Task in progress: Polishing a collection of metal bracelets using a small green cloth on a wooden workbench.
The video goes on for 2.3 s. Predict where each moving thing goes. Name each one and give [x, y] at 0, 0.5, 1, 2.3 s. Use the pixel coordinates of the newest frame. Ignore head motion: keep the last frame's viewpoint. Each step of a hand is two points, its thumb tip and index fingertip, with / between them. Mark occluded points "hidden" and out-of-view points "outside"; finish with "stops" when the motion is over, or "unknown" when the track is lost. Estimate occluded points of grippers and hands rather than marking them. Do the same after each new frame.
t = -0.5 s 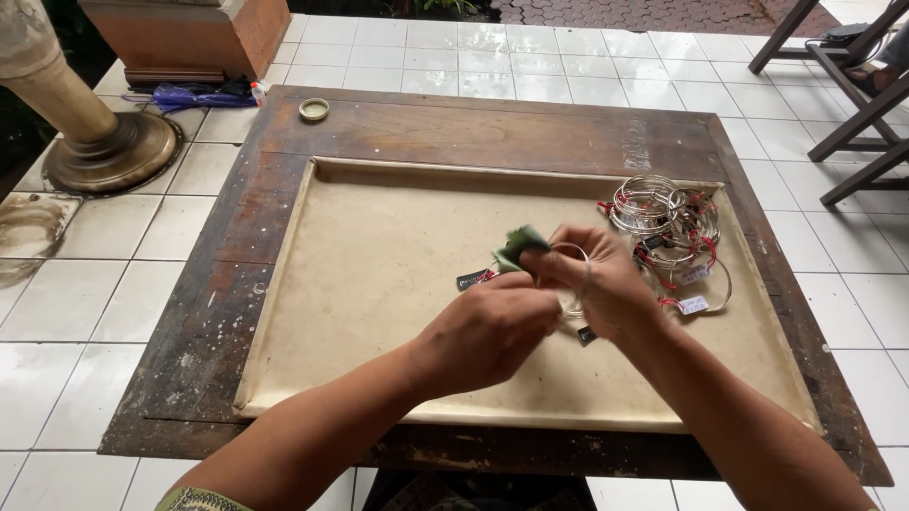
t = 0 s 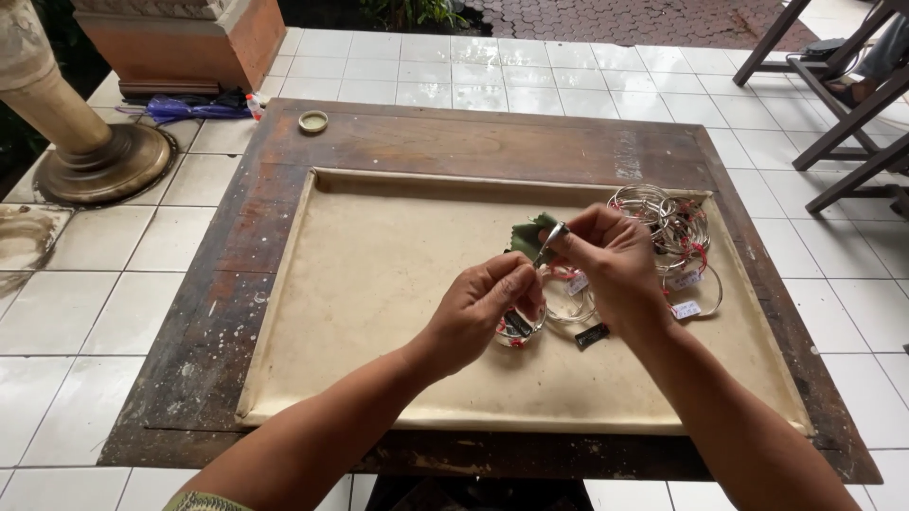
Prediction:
silver bangle bracelet: [548, 250] [551, 250] [552, 252] [523, 241]
left hand: [530, 264]/[545, 300] [528, 268]/[545, 292] [527, 268]/[546, 287] [509, 242]/[522, 238]
right hand: [544, 232]/[556, 236] [552, 235]/[557, 236] [561, 242]/[566, 235] [536, 254]/[536, 248]

